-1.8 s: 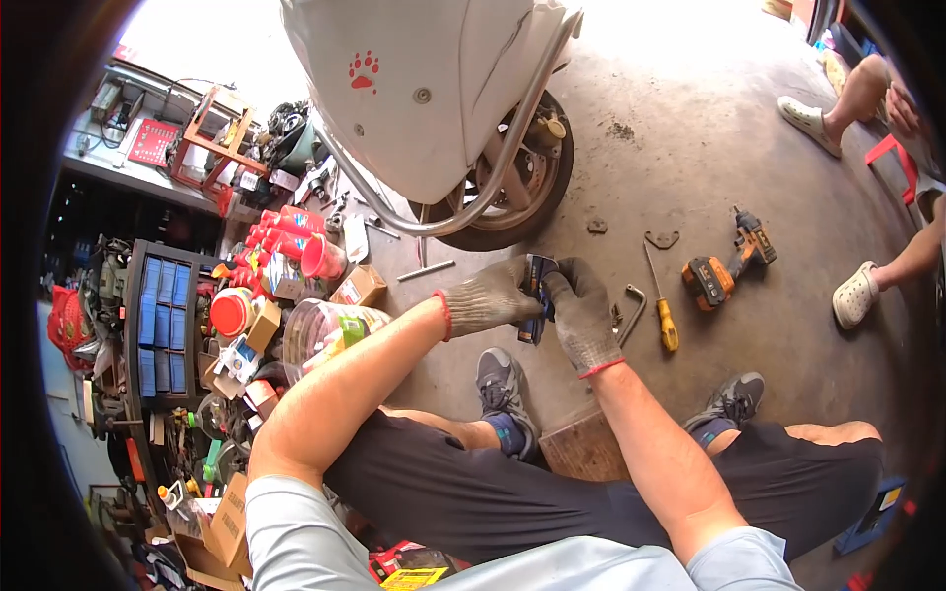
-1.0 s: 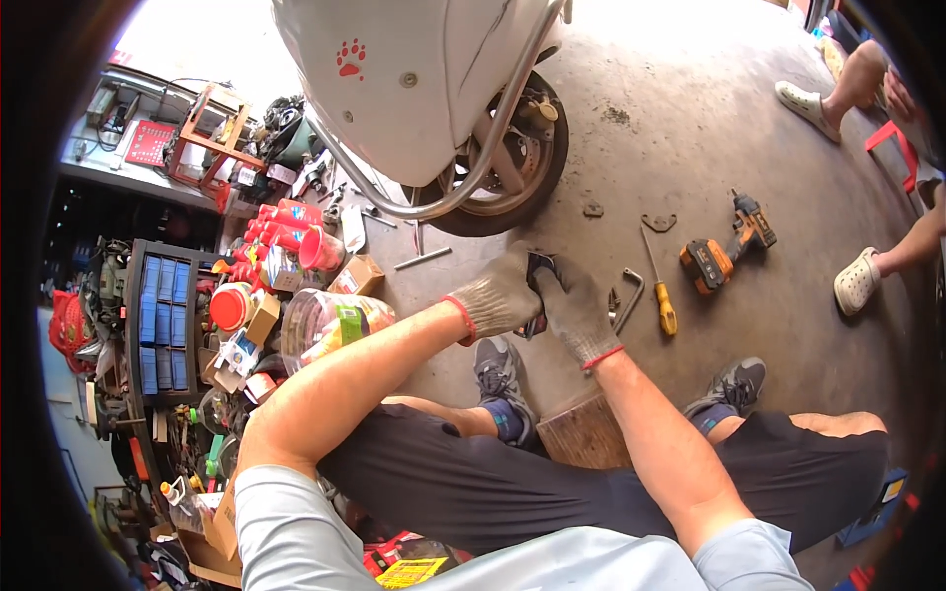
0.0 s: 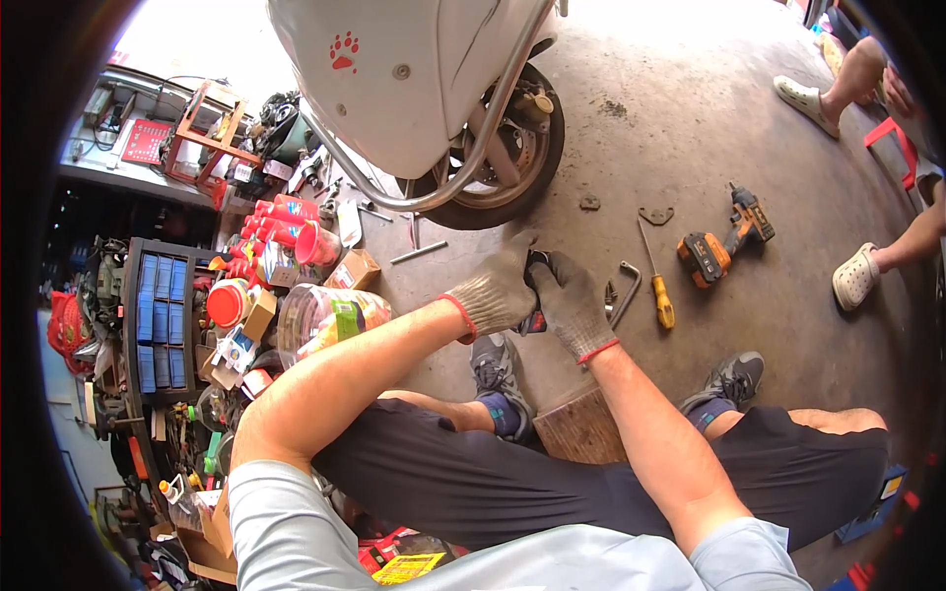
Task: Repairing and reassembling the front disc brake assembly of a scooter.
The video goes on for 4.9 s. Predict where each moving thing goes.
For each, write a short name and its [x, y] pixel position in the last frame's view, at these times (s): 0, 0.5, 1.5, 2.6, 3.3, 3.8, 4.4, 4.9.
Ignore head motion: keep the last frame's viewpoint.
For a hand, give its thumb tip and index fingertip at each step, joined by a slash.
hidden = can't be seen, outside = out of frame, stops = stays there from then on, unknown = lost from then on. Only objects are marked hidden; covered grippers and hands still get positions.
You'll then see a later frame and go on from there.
blue brake pad packaging card: [535, 303] [539, 282] [543, 263] [540, 263] [525, 256] [528, 274] [522, 267] [506, 274]
left hand: [537, 278]/[532, 235] [531, 266]/[534, 241] [524, 250]/[519, 243] [529, 248]/[539, 240] [520, 233]/[513, 246] [540, 245]/[522, 257] [525, 235]/[506, 250] [518, 241]/[495, 256]
right hand: [536, 267]/[533, 269] [550, 251]/[549, 260] [554, 253]/[559, 248] [549, 251]/[546, 246] [546, 259]/[544, 240] [537, 266]/[545, 272] [557, 248]/[558, 252] [551, 254]/[549, 251]

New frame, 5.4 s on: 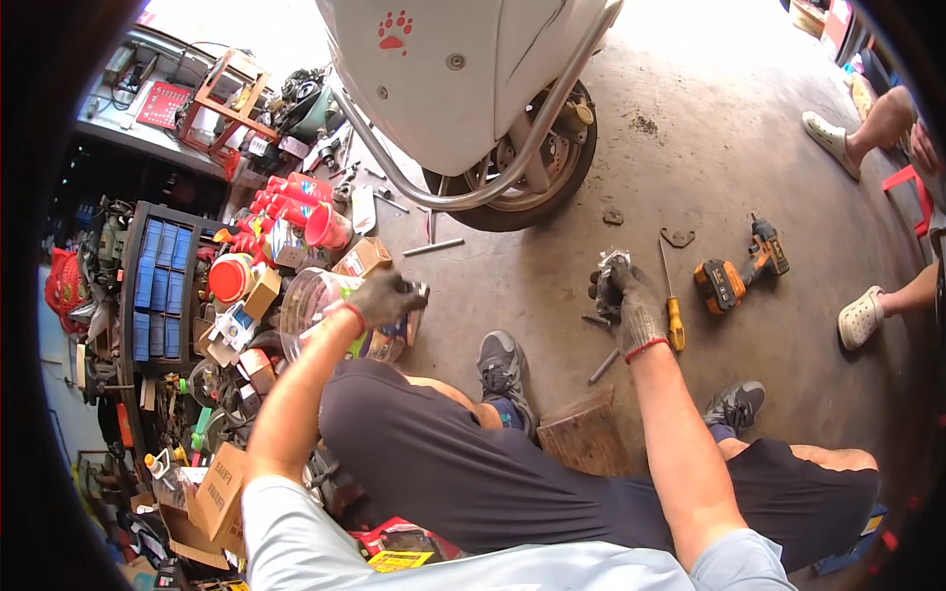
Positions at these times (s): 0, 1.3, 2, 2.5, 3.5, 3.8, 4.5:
blue brake pad packaging card: [402, 322] hidden [456, 380] stops
new black brake pad with two eyelets: [608, 288] [624, 243] [620, 286] [614, 296] [609, 301] [610, 305] [620, 294]
clear plastic wrapper: [612, 262] [639, 226] [613, 273] [618, 286] [612, 288] [613, 291] [623, 280]
left hand: [424, 298]/[406, 299] [634, 276]/[618, 245] [609, 294]/[622, 290] [620, 292]/[618, 291] [608, 273]/[609, 269] stops
right hand: [615, 260]/[605, 263] [637, 237]/[630, 215] [621, 267]/[618, 253] [627, 275]/[623, 270] [618, 274]/[617, 275] [620, 273]/[620, 273] [618, 269]/[611, 266]

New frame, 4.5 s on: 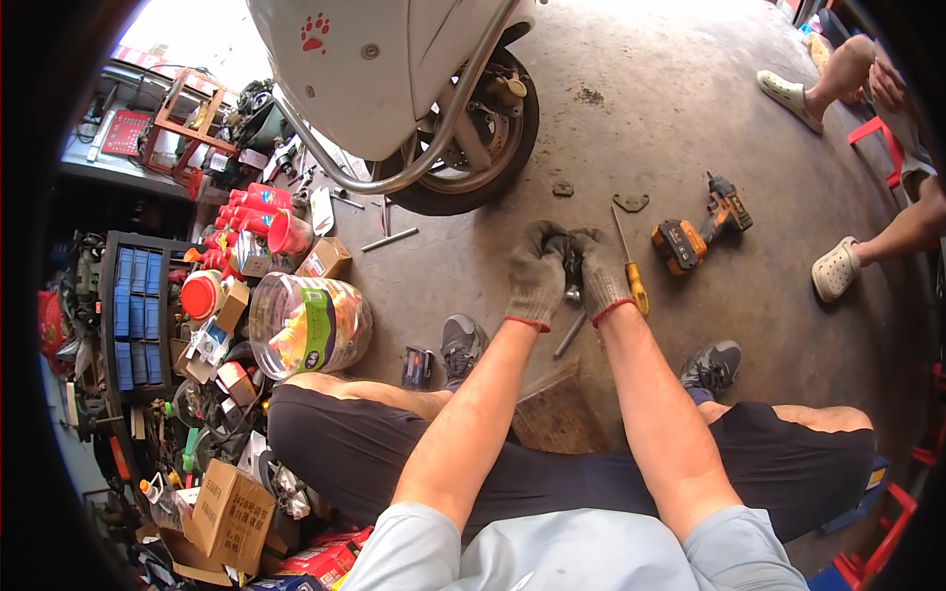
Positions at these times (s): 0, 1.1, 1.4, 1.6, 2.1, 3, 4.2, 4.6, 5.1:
new black brake pad with two eyelets: [571, 263] [567, 260] [558, 264] [552, 267] [560, 296] [553, 274] [550, 273] [585, 260] [572, 280]
small new black brake pad: hidden hidden hidden [537, 265] [512, 265] [528, 275] [527, 274] [528, 273] [534, 272]
clear plastic wrapper: [572, 248] [566, 242] [550, 246] [541, 248] [517, 257] [530, 261] [533, 259] [528, 261] [539, 259]
left hand: [556, 240]/[562, 235] [556, 235]/[558, 241] [545, 239]/[550, 249] [514, 231]/[527, 237] [480, 233]/[490, 240] [510, 243]/[519, 246] [514, 239]/[526, 242] [516, 240]/[525, 247] [527, 239]/[530, 249]
right hand: [565, 238]/[559, 236] [567, 236]/[566, 237] [559, 237]/[557, 238] [551, 237]/[550, 236] [546, 278]/[542, 282] [540, 288]/[538, 259] [550, 289]/[555, 264] [585, 243]/[584, 231] [562, 270]/[558, 260]

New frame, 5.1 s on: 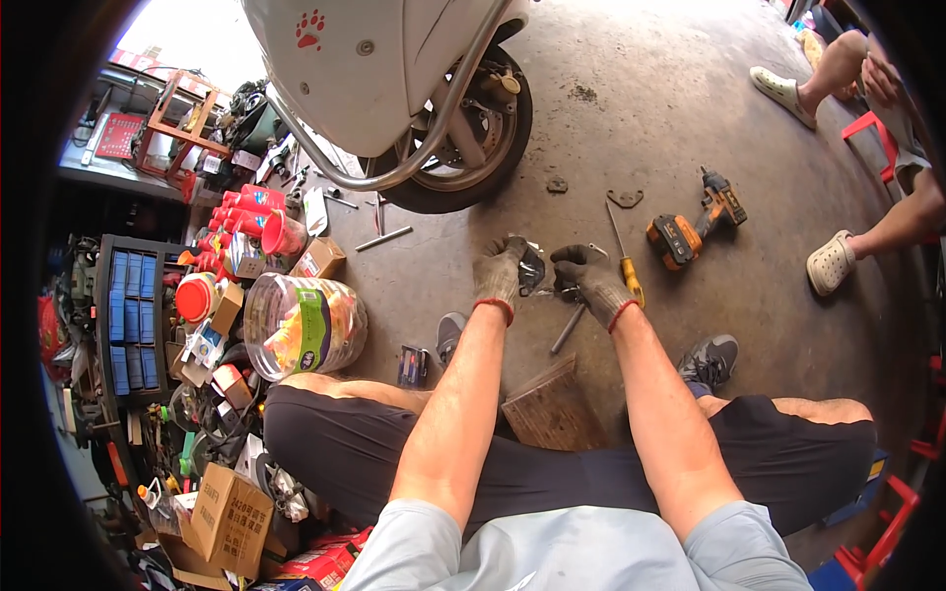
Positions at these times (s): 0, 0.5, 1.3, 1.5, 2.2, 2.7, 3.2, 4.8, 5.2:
new black brake pad with two eyelets: [568, 276] [564, 262] [544, 257] [559, 281] [570, 246] [547, 222] [534, 224] [559, 222] [550, 221]
small new black brake pad: [529, 269] [507, 261] hidden hidden [566, 236] [560, 203] [561, 205] [582, 203] [574, 200]
clear plastic wrapper: [534, 256] [507, 247] [496, 268] [528, 245] [529, 233] [706, 241] stops
left hand: [522, 236]/[525, 246] [508, 237]/[512, 245] [476, 248]/[472, 239] [553, 254]/[555, 251] [578, 226]/[571, 231] [556, 206]/[555, 208] [549, 215]/[547, 216] [569, 223]/[569, 218] [566, 216]/[564, 209]
right hand: [558, 266]/[553, 257] [571, 260]/[565, 260] [554, 252]/[549, 252] [556, 274]/[551, 271] [583, 233]/[588, 233] [565, 215]/[561, 190] [563, 212]/[565, 191] [579, 209]/[593, 200] [571, 207]/[585, 195]

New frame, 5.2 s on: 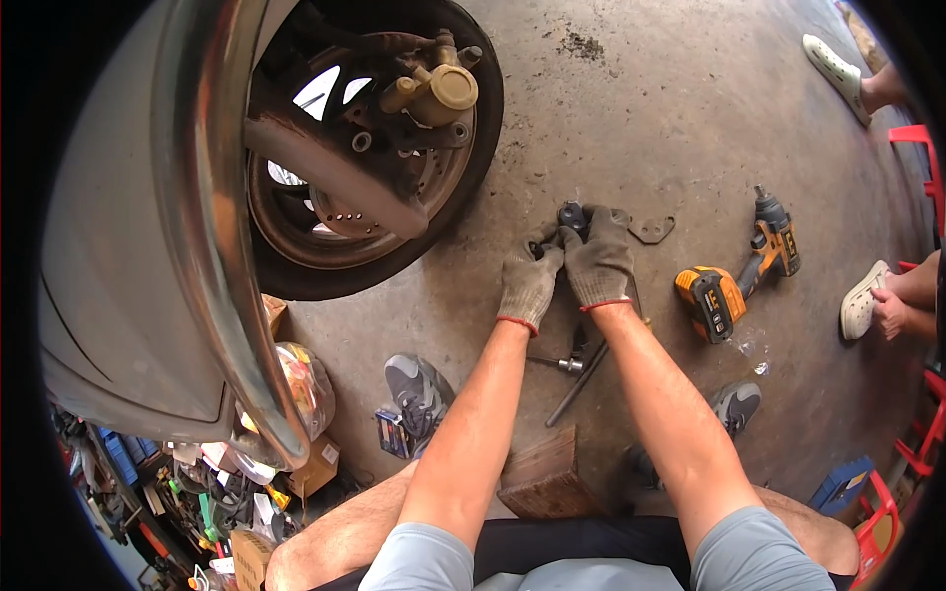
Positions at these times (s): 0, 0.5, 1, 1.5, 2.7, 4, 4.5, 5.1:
new black brake pad with two eyelets: [538, 250] [529, 252] [523, 273] [517, 273] [550, 265] [576, 257] [581, 218] [585, 184]
small new black brake pad: [572, 217] [561, 233] [529, 249] [522, 254] hidden hidden [583, 256] [569, 235]
small worn brake pad: [550, 212] [550, 212] [581, 198] [730, 131] [772, 113] stops
gold brake caliper: [440, 92] [440, 92] [440, 92] [440, 92] [440, 92] [454, 85] [438, 62] [425, 42]
left hand: [562, 245]/[558, 228] [550, 238]/[553, 234] [525, 250]/[523, 247] [517, 251]/[511, 256] [566, 248]/[570, 250] [451, 114]/[375, 82] [408, 50]/[396, 53] [343, 42]/outside
right hand: [568, 228]/[588, 209] [558, 248]/[571, 226] [578, 215]/[584, 196] [725, 142]/[718, 138] [557, 227]/[559, 226] [575, 237]/[562, 230] [577, 216]/[572, 189] [599, 173]/[577, 136]

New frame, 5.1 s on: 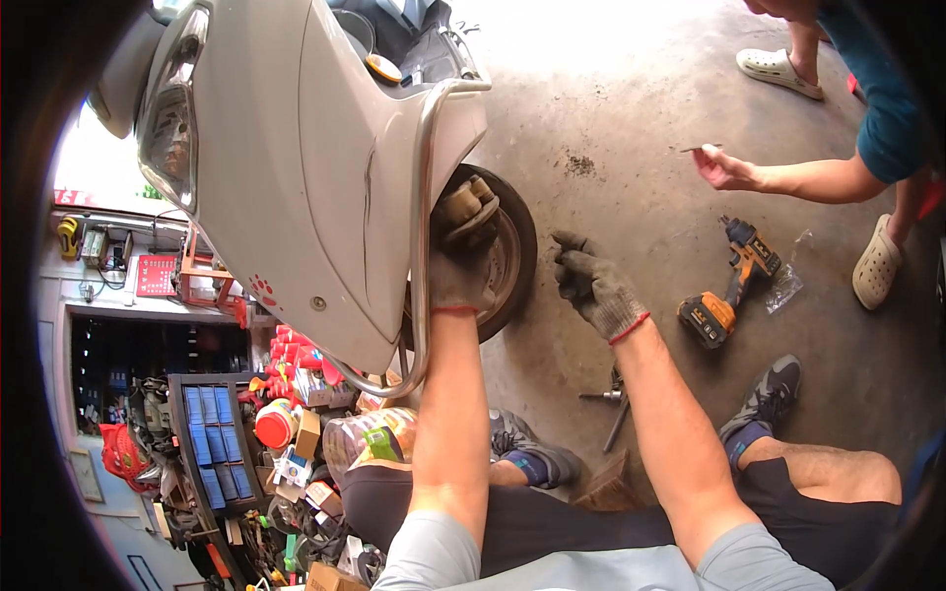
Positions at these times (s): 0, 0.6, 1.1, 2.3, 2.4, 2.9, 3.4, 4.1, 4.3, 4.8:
new black brake pad with two eyelets: [563, 260] [539, 249] [526, 237] [528, 224] [526, 224] [523, 227] [525, 224] [532, 228] [554, 218] [533, 207]
small new black brake pad: [572, 293] [549, 276] [542, 262] [536, 247] [534, 247] [529, 248] [537, 253] [549, 251] [569, 251] [544, 227]
gold brake caliper: [469, 211] [470, 203] [477, 202] stops
right hand: [565, 252]/[555, 236] [538, 227]/[530, 227] [528, 229]/[523, 226] [525, 200]/[521, 210] [524, 200]/[519, 211] [525, 198]/[517, 210] [527, 202]/[520, 209] [530, 209]/[531, 223] [551, 218]/[546, 223] [540, 202]/[530, 193]

